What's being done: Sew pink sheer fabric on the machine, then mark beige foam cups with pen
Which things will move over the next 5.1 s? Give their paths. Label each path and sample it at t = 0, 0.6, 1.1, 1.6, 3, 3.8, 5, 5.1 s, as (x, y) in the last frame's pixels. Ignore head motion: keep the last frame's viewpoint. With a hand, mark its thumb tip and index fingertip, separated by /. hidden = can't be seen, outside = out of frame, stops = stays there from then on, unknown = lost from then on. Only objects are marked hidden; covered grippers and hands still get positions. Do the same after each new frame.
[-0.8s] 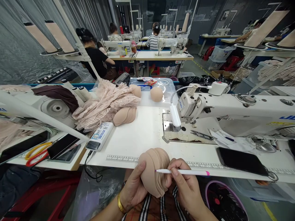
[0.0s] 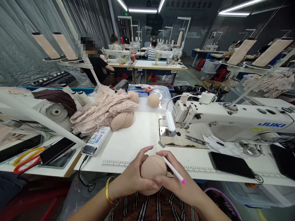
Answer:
stack of beige foam cups: (153, 173) (150, 158) (155, 161) (155, 184) (148, 177) stops
white pen with pink end: (174, 169) (172, 172) (174, 160) (187, 171) (182, 164) (180, 164) (179, 167) (182, 167)
left hand: (157, 186)/(153, 148) (140, 157)/(147, 146) (144, 151)/(150, 145) (142, 180)/(153, 164) (136, 175)/(142, 168) (138, 176)/(147, 158) (139, 175)/(149, 156) (139, 175)/(148, 155)
right hand: (158, 173)/(157, 156) (156, 170)/(164, 152) (169, 156)/(163, 140) (183, 164)/(171, 154) (177, 161)/(173, 168) (176, 160)/(172, 169) (175, 164)/(170, 172) (175, 164)/(171, 172)

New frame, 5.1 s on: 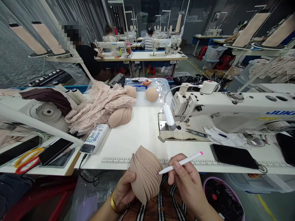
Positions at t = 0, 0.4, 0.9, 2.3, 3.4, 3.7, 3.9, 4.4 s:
stack of beige foam cups: (146, 174) (146, 174) (146, 173) (148, 172) (149, 161) (142, 120) (143, 110) (143, 110)
white pen with pink end: (181, 163) (180, 164) (179, 167) (179, 170) (176, 165) (195, 157) (226, 163) (249, 163)
left hand: (136, 174)/(147, 151) (137, 174)/(147, 159) (138, 172)/(150, 159) (140, 172)/(151, 159) (146, 158)/(153, 152) (147, 115)/(143, 111) (150, 119)/(140, 111) (227, 130)/(228, 132)
right hand: (174, 161)/(169, 169) (172, 162)/(168, 169) (172, 165)/(167, 173) (170, 171)/(164, 177) (173, 164)/(167, 168) (197, 153)/(187, 150) (230, 151)/(218, 146) (266, 156)/(251, 153)

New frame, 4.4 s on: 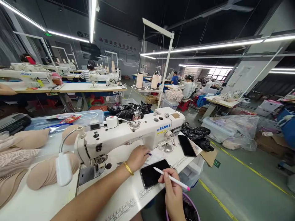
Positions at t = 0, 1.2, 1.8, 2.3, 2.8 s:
white pen with pink end: (171, 178) (157, 156) (152, 153) stops
purple round basket: (185, 210) (185, 210) (185, 210) (187, 218) (187, 213)
left hand: (150, 155)/(151, 156) outside outside unknown
right hand: (166, 173)/(162, 174) (152, 161)/(145, 168) outside/(148, 217) outside/(200, 219) (193, 217)/(195, 218)

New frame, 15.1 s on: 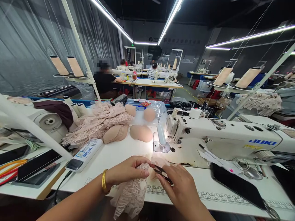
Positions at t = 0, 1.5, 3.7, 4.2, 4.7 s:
metal thread snips: (161, 173) (186, 174) stops
pink sheer lace piece: (130, 193) (104, 163) (117, 130) (132, 159) (132, 159)
pink sheer lace piece: (159, 165) (142, 171) (163, 169) (168, 172) (161, 163)
left hand: (153, 175)/(159, 171) (114, 142)/(118, 134) (107, 116)/(105, 121) (164, 173)/(161, 175) (156, 154)/(153, 158)
right hand: (161, 173)/(161, 172) (144, 170)/(143, 176) (170, 180)/(167, 173) (181, 174)/(178, 165) (171, 163)/(171, 167)

